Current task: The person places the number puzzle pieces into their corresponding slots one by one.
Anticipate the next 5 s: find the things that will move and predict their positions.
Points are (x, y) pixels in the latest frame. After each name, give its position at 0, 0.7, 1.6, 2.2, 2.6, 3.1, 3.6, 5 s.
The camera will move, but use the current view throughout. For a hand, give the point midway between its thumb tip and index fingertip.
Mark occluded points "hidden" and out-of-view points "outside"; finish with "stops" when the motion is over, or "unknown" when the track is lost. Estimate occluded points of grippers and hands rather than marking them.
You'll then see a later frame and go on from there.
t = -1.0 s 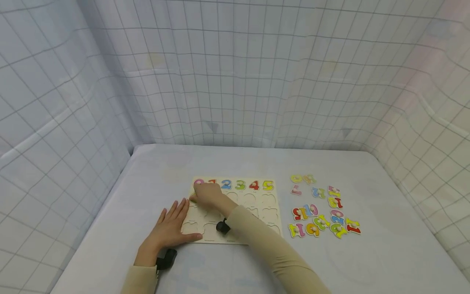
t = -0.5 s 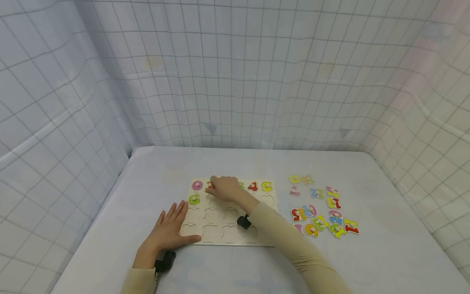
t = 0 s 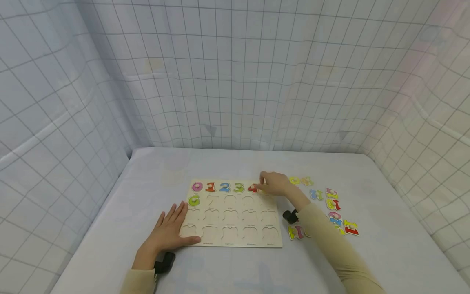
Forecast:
pink number 7 piece: hidden hidden (279, 193) (232, 195) (215, 198) stops
right hand: (251, 186) (283, 193) (272, 191) (228, 192) (211, 196) (207, 197) (207, 198) (247, 178)

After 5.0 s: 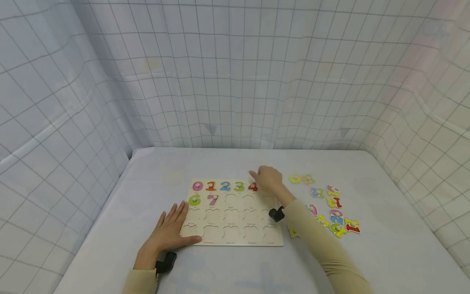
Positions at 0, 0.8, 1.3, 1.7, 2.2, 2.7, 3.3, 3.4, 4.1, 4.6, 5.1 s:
yellow number 8 piece: (295, 179) (295, 179) (294, 178) (280, 176) (245, 189) (230, 200) stops
right hand: (247, 176) (289, 179) (289, 177) (275, 176) (240, 188) (226, 198) (223, 200) (223, 200) (224, 200) (232, 195) (281, 184)

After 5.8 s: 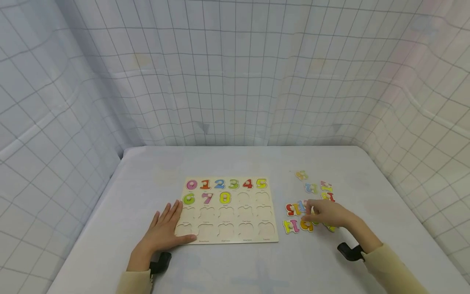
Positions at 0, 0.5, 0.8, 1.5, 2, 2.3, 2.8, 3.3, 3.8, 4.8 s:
orange number 9 piece: (306, 225) (305, 224) (305, 219) (256, 194) (243, 197) stops
right hand: (298, 217) (298, 226) (297, 220) (250, 196) (237, 197) (236, 199) (236, 199) (237, 199) (237, 200) (293, 203)

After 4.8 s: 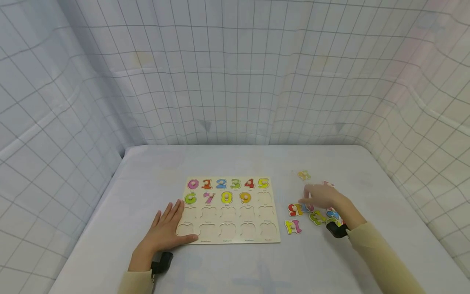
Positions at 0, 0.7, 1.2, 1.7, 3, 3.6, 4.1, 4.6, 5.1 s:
blue and pink number 10 piece: (306, 207) (305, 201) (273, 195) (262, 197) stops
yellow and red number 11 piece: (348, 220) (348, 220) (348, 220) (348, 220) (348, 220) (348, 220) (348, 220) (343, 214) (338, 207)
right hand: (295, 203) (296, 200) (268, 197) (257, 198) (279, 186) (303, 191) (325, 200) unknown

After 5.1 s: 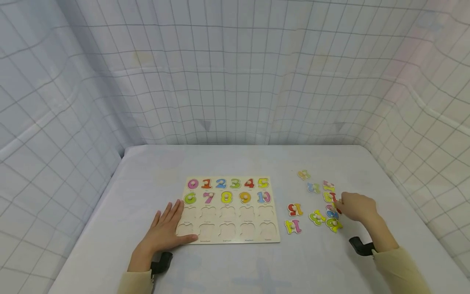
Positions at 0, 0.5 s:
yellow and red number 11 piece: (338, 207) (260, 201)
right hand: (331, 208) (260, 198)

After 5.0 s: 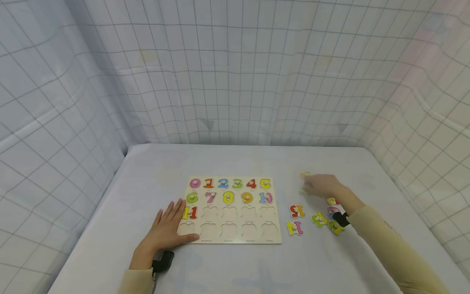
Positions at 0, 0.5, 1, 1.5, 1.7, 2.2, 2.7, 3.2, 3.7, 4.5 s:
green and blue number 12 piece: (305, 189) (263, 200) (220, 203) (207, 208) stops
right hand: (298, 189) (259, 196) (217, 200) (204, 205) (202, 206) (201, 208) (201, 208) (228, 195) (293, 198) (308, 217)

